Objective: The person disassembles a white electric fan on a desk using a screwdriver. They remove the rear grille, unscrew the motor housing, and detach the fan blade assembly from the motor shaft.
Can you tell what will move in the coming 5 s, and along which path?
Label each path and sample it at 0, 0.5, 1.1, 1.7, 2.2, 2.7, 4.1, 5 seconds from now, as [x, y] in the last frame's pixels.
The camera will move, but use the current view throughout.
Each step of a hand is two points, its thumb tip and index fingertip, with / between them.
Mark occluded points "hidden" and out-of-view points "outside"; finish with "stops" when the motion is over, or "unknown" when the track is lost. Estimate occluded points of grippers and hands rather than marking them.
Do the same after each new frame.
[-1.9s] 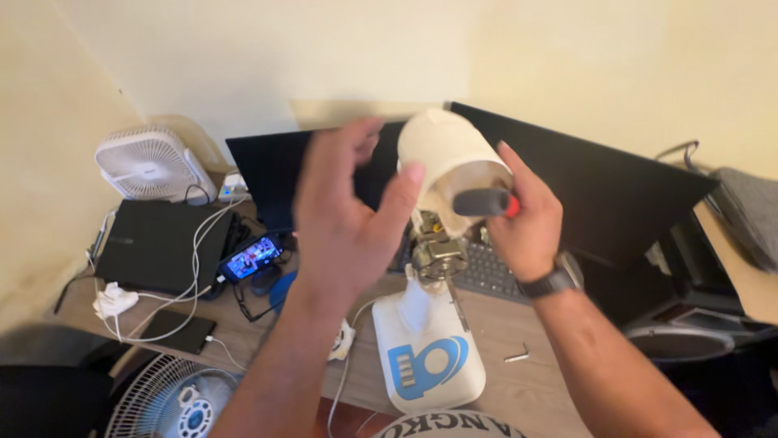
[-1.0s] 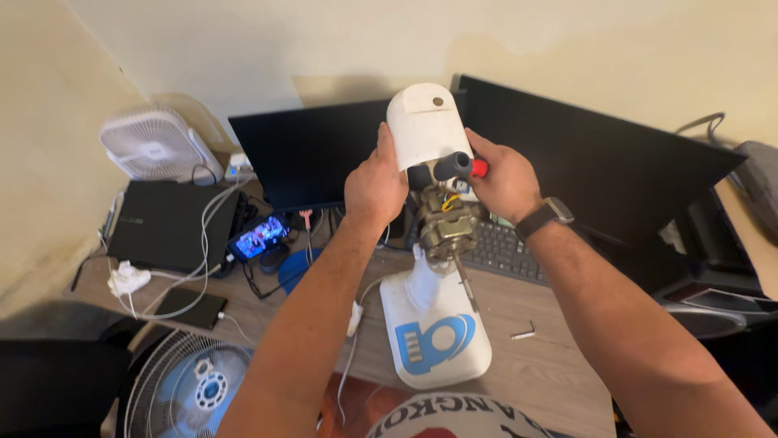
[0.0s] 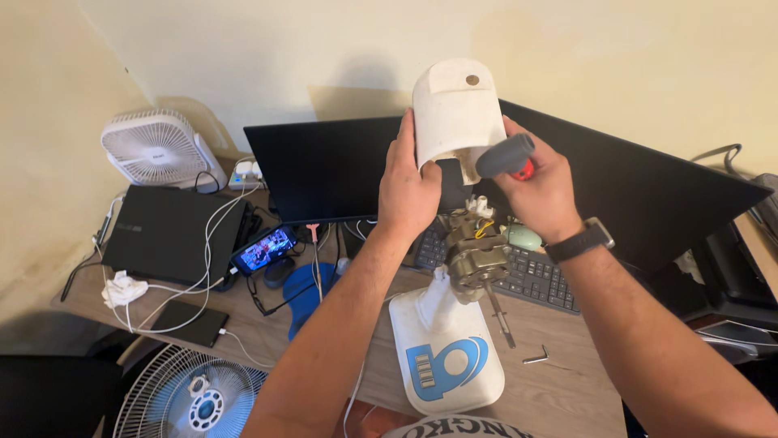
white fan motor housing: [458, 116] [471, 132] [460, 180] [467, 201] [477, 216] [481, 215] [478, 243] [472, 238]
red and gray T-handle screwdriver: [514, 163] [511, 194] [529, 212] [532, 244] [539, 266] [540, 269] [548, 283] [541, 297]
left hand: [431, 164]/[405, 110] [448, 187]/[419, 119] [432, 225]/[422, 186] [446, 231]/[427, 200] [458, 247]/[437, 210] [462, 240]/[441, 212] [469, 193]/[463, 185] [420, 361]/[408, 343]
right hand: [484, 167]/[497, 118] [498, 198]/[519, 136] [502, 229]/[497, 183] [505, 258]/[502, 220] [513, 280]/[517, 227] [513, 278]/[520, 226] [520, 291]/[517, 251] [513, 306]/[509, 285]

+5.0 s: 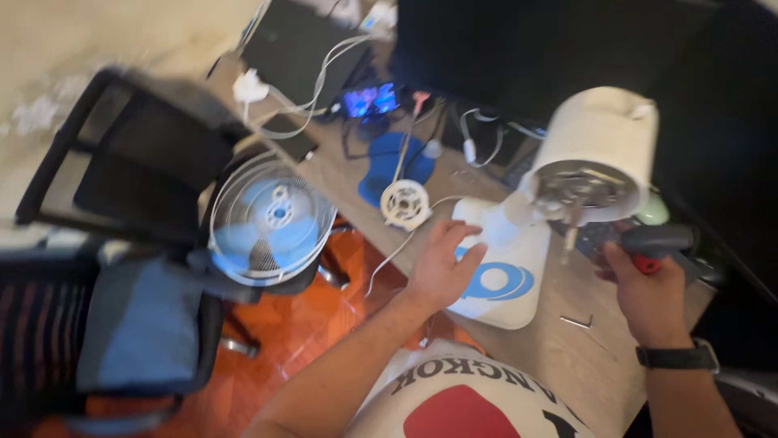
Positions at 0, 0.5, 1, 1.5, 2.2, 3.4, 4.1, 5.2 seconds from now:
red and gray T-handle screwdriver: [650, 252] [564, 287] [525, 299] [513, 258] [588, 335] [660, 296] [641, 300] [651, 264]
round white vented motor cover plate: [405, 204] [404, 202] [415, 205] [477, 246] [544, 308] [572, 280] [562, 250] [568, 210]
left hand: [480, 250]/[475, 230] [407, 215]/[394, 193] [403, 196]/[396, 194] [464, 234]/[468, 228] [479, 165]/[479, 159] [520, 299]/[543, 252] [525, 255]/[525, 271] [531, 211]/[525, 205]
right hand: [609, 247]/[615, 225] [544, 293]/[540, 292] [506, 299]/[513, 300] [491, 258]/[494, 258] [563, 329]/[564, 328] [610, 285]/[591, 269] [599, 288]/[581, 277] [603, 258]/[607, 251]

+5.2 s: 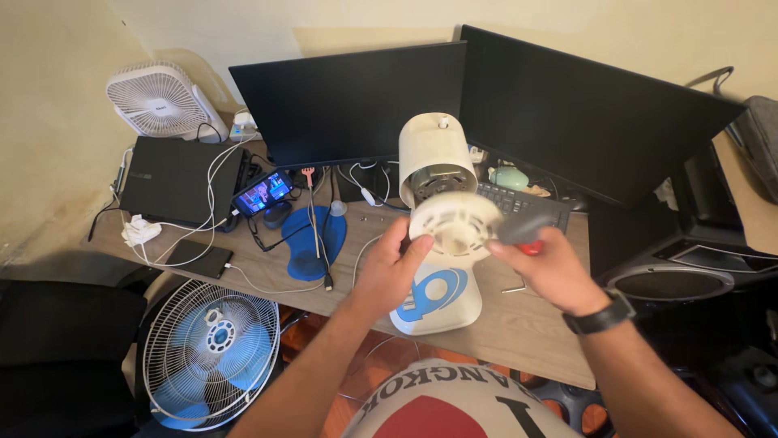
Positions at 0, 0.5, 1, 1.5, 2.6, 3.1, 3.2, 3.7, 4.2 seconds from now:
red and gray T-handle screwdriver: [526, 240] [511, 232] [500, 222] [489, 207] [501, 200] [497, 212] [499, 212] [507, 219] [503, 225]
round white vented motor cover plate: [456, 227] [459, 227] [451, 214] [443, 200] [449, 196] [456, 198] [455, 198] [461, 205] [463, 207]
left hand: [428, 241]/[424, 238] [436, 245]/[429, 237] [428, 227]/[412, 226] [424, 211]/[399, 212] [430, 207]/[411, 151] [434, 207]/[422, 157] [434, 220]/[423, 159] [436, 221]/[422, 154] [434, 219]/[432, 159]
right hand: [496, 250]/[498, 243] [486, 243]/[488, 224] [481, 232]/[487, 201] [473, 213]/[487, 191] [480, 207]/[487, 187] [477, 212]/[493, 182] [479, 211]/[493, 185] [488, 225]/[485, 217] [482, 227]/[486, 220]

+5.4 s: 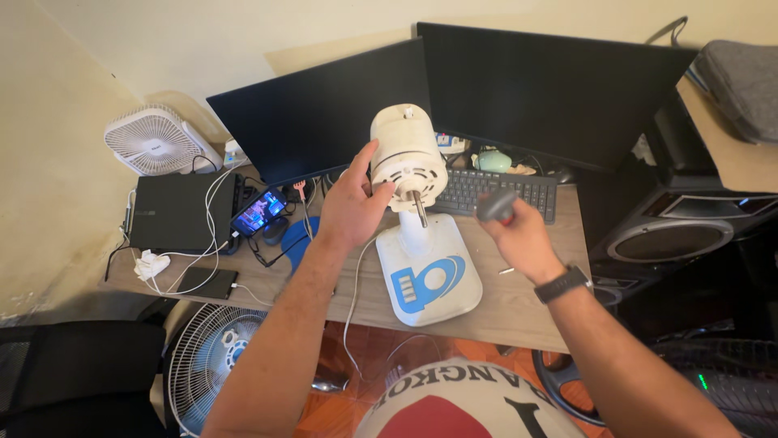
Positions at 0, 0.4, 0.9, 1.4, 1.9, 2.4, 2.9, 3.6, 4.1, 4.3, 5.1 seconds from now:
red and gray T-handle screwdriver: [498, 209] [489, 203] [465, 166] [463, 163] [460, 167] [456, 166] [476, 162] [517, 196] [540, 176] [525, 184] [512, 199]
small metal screw: hidden hidden hidden hidden hidden hidden hidden hidden [386, 200] [391, 228] [398, 233]
left hand: [391, 187]/[372, 141] [385, 179]/[374, 146] [388, 176]/[377, 148] [394, 174]/[379, 139] [401, 179]/[390, 132] [402, 175]/[390, 130] [403, 182]/[384, 135] [338, 223]/[344, 206] [375, 198]/[390, 190] [382, 210]/[404, 198] [417, 239]/[407, 179]
right hand: [480, 218]/[483, 201] [468, 214]/[471, 196] [444, 172]/[447, 159] [445, 174]/[444, 164] [447, 176]/[444, 157] [443, 176]/[443, 157] [457, 171]/[457, 154] [496, 189]/[498, 190] [530, 173]/[522, 169] [506, 183]/[502, 176] [504, 199]/[497, 185]

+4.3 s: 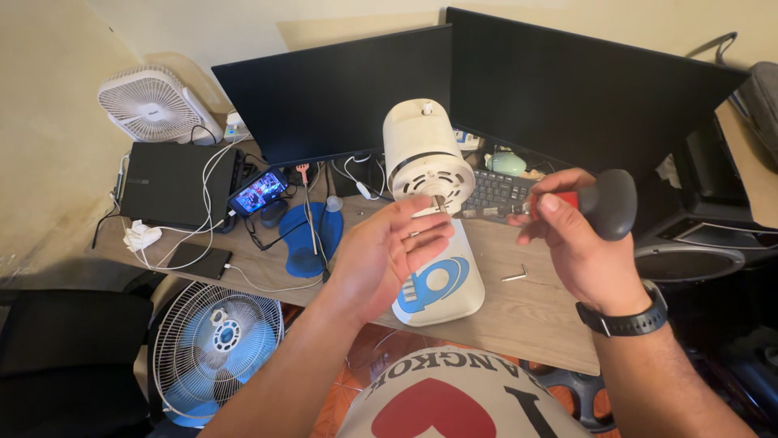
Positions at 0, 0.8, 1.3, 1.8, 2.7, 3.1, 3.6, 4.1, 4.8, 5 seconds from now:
red and gray T-handle screwdriver: [566, 203] [555, 219] [539, 225] [526, 238] [539, 234] [536, 237] [540, 229] [537, 230] [467, 287] [459, 289]
small metal screw: [413, 232] [424, 241] [434, 238] [429, 237] [440, 248] [435, 247] [432, 229] [435, 229] [436, 192] [437, 192]
left hand: [406, 214]/[429, 202] [443, 250]/[439, 184] [445, 250]/[452, 183] [435, 248]/[451, 183] [425, 257]/[445, 237] [423, 246]/[435, 239] [422, 230]/[434, 222] [423, 228]/[437, 224] [426, 190]/[436, 186] [430, 190]/[439, 184]
right hand: [546, 199]/[540, 191] [547, 219]/[538, 202] [518, 229]/[519, 213] [502, 252]/[504, 227] [528, 240]/[519, 220] [524, 244]/[516, 222] [522, 238]/[521, 214] [520, 237]/[520, 215] [453, 306]/[442, 271] [469, 296]/[438, 270]

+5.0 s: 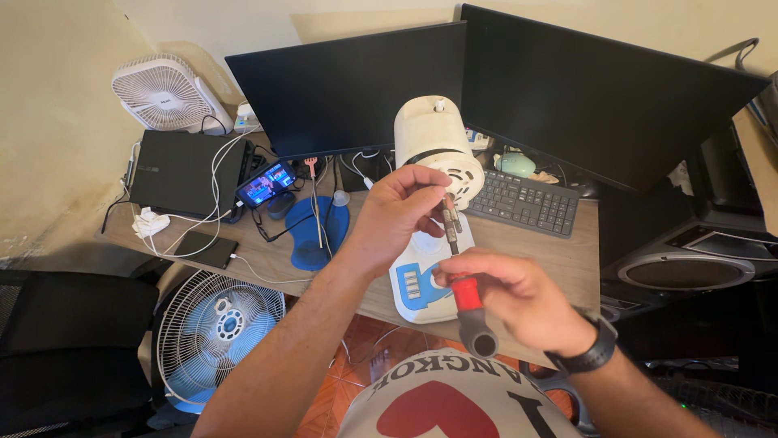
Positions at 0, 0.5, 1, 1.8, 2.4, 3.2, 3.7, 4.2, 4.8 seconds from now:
red and gray T-handle screwdriver: [466, 290] [485, 270] [483, 258] [485, 258] [485, 258] [488, 259] [486, 249] [488, 250] [488, 259]
round white vented motor cover plate: [447, 179] [447, 179] [447, 179] [444, 183] [439, 183] [438, 185] [445, 185] [448, 191] [444, 195]
small metal screw: [445, 192] [463, 197] [463, 187] [469, 198] [470, 198] [469, 196] [458, 191] hidden hidden
left hand: [438, 190]/[447, 184] [459, 197]/[465, 186] [438, 185]/[442, 162] [424, 191]/[405, 171] [411, 186]/[399, 176] [417, 177]/[414, 152] [428, 178]/[426, 155] [427, 171]/[422, 152] [429, 177]/[437, 147]
right hand: [475, 297]/[445, 270] [474, 249]/[467, 237] [475, 234]/[470, 233] [476, 234]/[472, 231] [476, 234]/[469, 232] [476, 233]/[472, 232] [469, 225]/[466, 224] [462, 217]/[464, 224] [462, 218]/[465, 225]

